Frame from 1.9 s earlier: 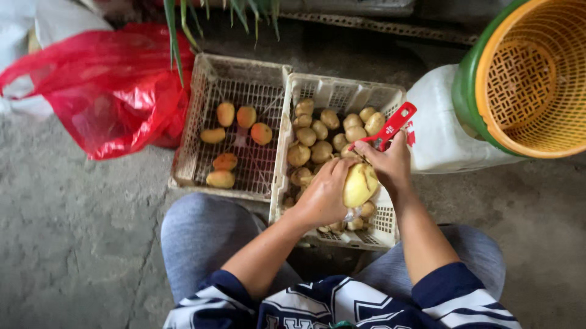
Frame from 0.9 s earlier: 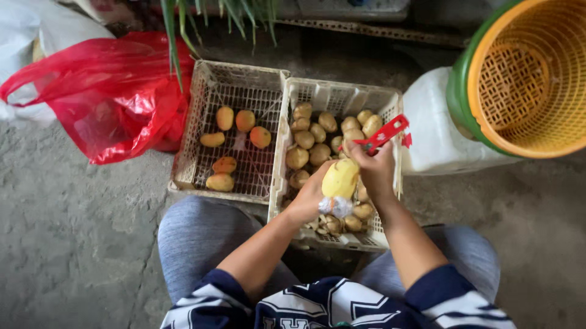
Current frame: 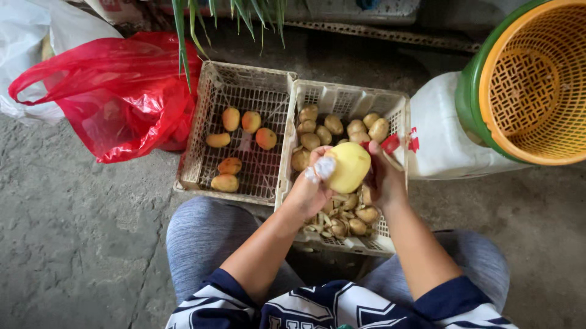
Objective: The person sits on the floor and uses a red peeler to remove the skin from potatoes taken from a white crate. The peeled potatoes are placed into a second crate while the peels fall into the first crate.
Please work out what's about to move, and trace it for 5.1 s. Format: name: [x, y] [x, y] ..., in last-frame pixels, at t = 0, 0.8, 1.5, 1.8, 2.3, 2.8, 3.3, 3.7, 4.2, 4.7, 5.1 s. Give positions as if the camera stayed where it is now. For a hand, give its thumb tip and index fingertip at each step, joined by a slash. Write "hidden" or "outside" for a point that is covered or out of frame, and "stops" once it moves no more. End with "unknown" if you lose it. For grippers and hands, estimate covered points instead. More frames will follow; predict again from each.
red peeler: [386, 148] [384, 145] [375, 144] [394, 137] [393, 133] [398, 140] [401, 139] [398, 137] [394, 134] [385, 139] [390, 153]
peeled yellow potato: [347, 167] [343, 173] [338, 178] [339, 185] [341, 174] [343, 177] [345, 176] [335, 177] [307, 153] [253, 138] [263, 157]
left hand: [329, 162]/[332, 152] [358, 187]/[331, 153] [345, 185]/[338, 162] [334, 191]/[345, 171] [349, 187]/[347, 160] [350, 186]/[349, 161] [353, 193]/[348, 159] [331, 183]/[340, 156] [298, 147]/[308, 139] [292, 151]/[295, 147] [310, 185]/[306, 179]
right hand: [374, 143]/[359, 144] [347, 162]/[376, 151] [350, 151]/[368, 142] [361, 143]/[392, 139] [352, 149]/[381, 140] [363, 150]/[391, 137] [366, 153]/[387, 136] [366, 143]/[391, 142] [366, 145]/[394, 140] [376, 153]/[391, 148] [383, 160]/[395, 158]

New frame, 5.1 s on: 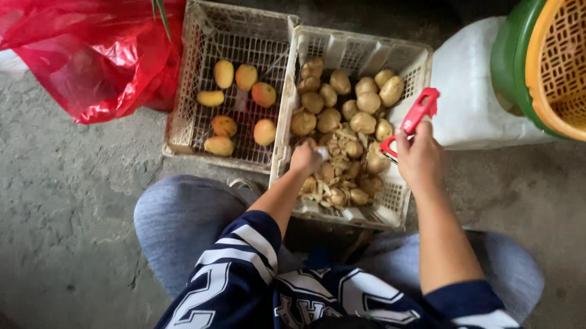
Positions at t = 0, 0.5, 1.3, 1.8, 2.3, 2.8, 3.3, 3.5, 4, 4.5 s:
red peeler: [411, 122] [416, 134] [422, 133] [440, 127] [455, 133] [480, 112] [464, 102] [449, 108] [412, 122] [412, 115]
large oval potato: hidden hidden hidden [350, 151] [365, 155] [364, 152] [376, 158] [361, 149] [358, 146] [348, 141]
left hand: [316, 153]/[312, 146] [328, 146]/[315, 137] [336, 156]/[327, 139] [347, 134]/[348, 127] [358, 121]/[371, 124] [372, 124]/[370, 117] [371, 121]/[385, 133] [363, 121]/[372, 128] [342, 111]/[360, 120] [333, 111]/[353, 121]
right hand: [402, 130]/[416, 127] [408, 138]/[417, 145] [414, 136]/[421, 143] [430, 126]/[433, 130] [435, 134]/[443, 135] [439, 125]/[478, 123] [418, 115]/[461, 113] [418, 111]/[438, 110] [357, 147]/[410, 122] [360, 137]/[403, 118]

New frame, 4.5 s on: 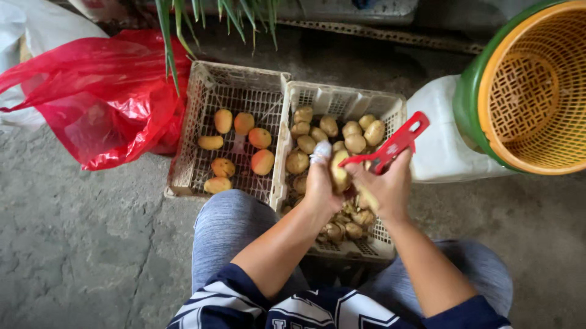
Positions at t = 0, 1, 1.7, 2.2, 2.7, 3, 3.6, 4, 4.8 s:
red peeler: [391, 148] [385, 143] [410, 132] [399, 140] [402, 141] [382, 153] [410, 141] [422, 139] [413, 148]
large oval potato: [342, 172] [342, 178] [361, 186] [354, 190] [357, 193] [342, 181] [360, 187] [367, 188] [362, 188]
left hand: [328, 147]/[345, 155] [331, 153]/[350, 157] [348, 159]/[358, 164] [340, 160]/[352, 162] [345, 164]/[354, 170] [327, 161]/[343, 160] [348, 158]/[366, 164] [357, 159]/[373, 165] [362, 159]/[374, 168]
right hand: [351, 166]/[385, 150] [349, 159]/[381, 146] [373, 140]/[402, 139] [362, 146]/[391, 143] [364, 145]/[395, 143] [347, 173]/[376, 162] [369, 153]/[404, 151] [381, 144]/[411, 145] [375, 155]/[408, 153]

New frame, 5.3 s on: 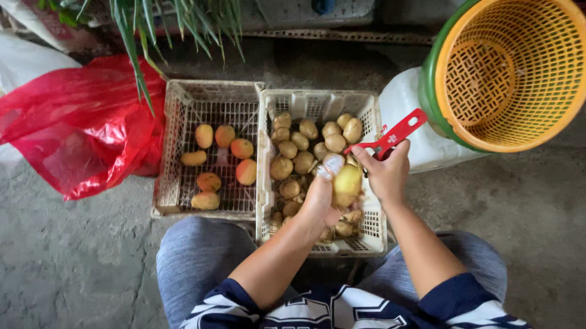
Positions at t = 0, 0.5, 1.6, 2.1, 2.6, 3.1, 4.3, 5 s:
red peeler: [390, 139] [366, 149] [371, 148] [393, 135] [376, 143] [372, 142] [393, 140] [375, 141]
large oval potato: [347, 185] [333, 171] [333, 175] [346, 183] [337, 182] [338, 180] [331, 171] [335, 171]
left hand: [337, 156]/[357, 170] [318, 155]/[340, 158] [321, 154]/[339, 158] [329, 158]/[342, 161] [330, 155]/[349, 167] [326, 163]/[325, 154] [314, 148]/[334, 153] [355, 186]/[342, 159]
right hand: [353, 147]/[386, 142] [335, 168]/[363, 151] [340, 161]/[373, 143] [352, 146]/[386, 140] [354, 150]/[373, 137] [352, 156]/[372, 138] [362, 146]/[384, 143] [345, 156]/[370, 141]

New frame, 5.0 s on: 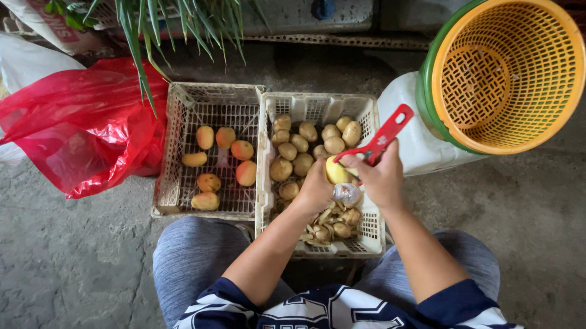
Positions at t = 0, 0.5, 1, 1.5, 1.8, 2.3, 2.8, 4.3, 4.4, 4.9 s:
red peeler: [378, 143] [390, 145] [386, 146] [374, 167] [371, 171] [400, 152] [395, 150] [403, 137] [409, 142] [394, 146]
large oval potato: [338, 172] [355, 188] [350, 187] [338, 181] [344, 186] [347, 180] [350, 177] [357, 176] [349, 177] [357, 187]
left hand: [357, 187]/[345, 160] [357, 212]/[361, 174] [347, 184]/[354, 168] [327, 164]/[338, 163] [343, 181]/[342, 171] [358, 197]/[355, 169] [361, 191]/[350, 164] [371, 194]/[353, 159] [364, 199]/[351, 167] [357, 199]/[373, 173]
right hand: [348, 157]/[373, 143] [360, 148]/[382, 152] [358, 150]/[382, 150] [366, 159]/[367, 168] [364, 158]/[367, 174] [367, 163]/[394, 154] [363, 161]/[392, 143] [377, 142]/[400, 142] [395, 137]/[407, 140] [393, 142]/[390, 146]

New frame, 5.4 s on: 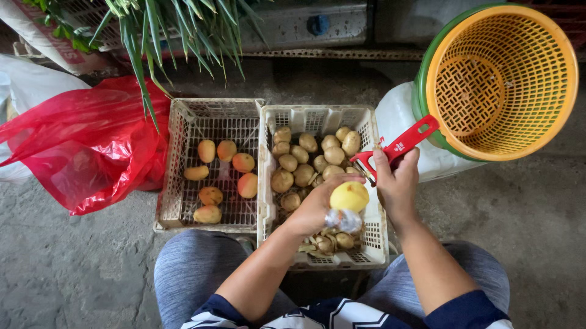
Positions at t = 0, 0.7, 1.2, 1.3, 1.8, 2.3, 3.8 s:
red peeler: [396, 148] [400, 147] [405, 145] [397, 147] [388, 146] [381, 153] [393, 147]
large oval potato: [349, 198] [350, 197] [340, 189] [348, 196] [349, 197] [342, 188] [337, 180]
left hand: [358, 222]/[363, 181] [355, 218]/[359, 178] [348, 205]/[351, 170] [356, 216]/[360, 175] [361, 217]/[359, 174] [357, 200]/[335, 170] [328, 169]/[342, 168]
right hand: [377, 150]/[392, 150] [380, 153]/[398, 146] [383, 148]/[405, 142] [374, 153]/[397, 145] [363, 158]/[389, 153] [348, 165]/[382, 154] [366, 153]/[390, 143]

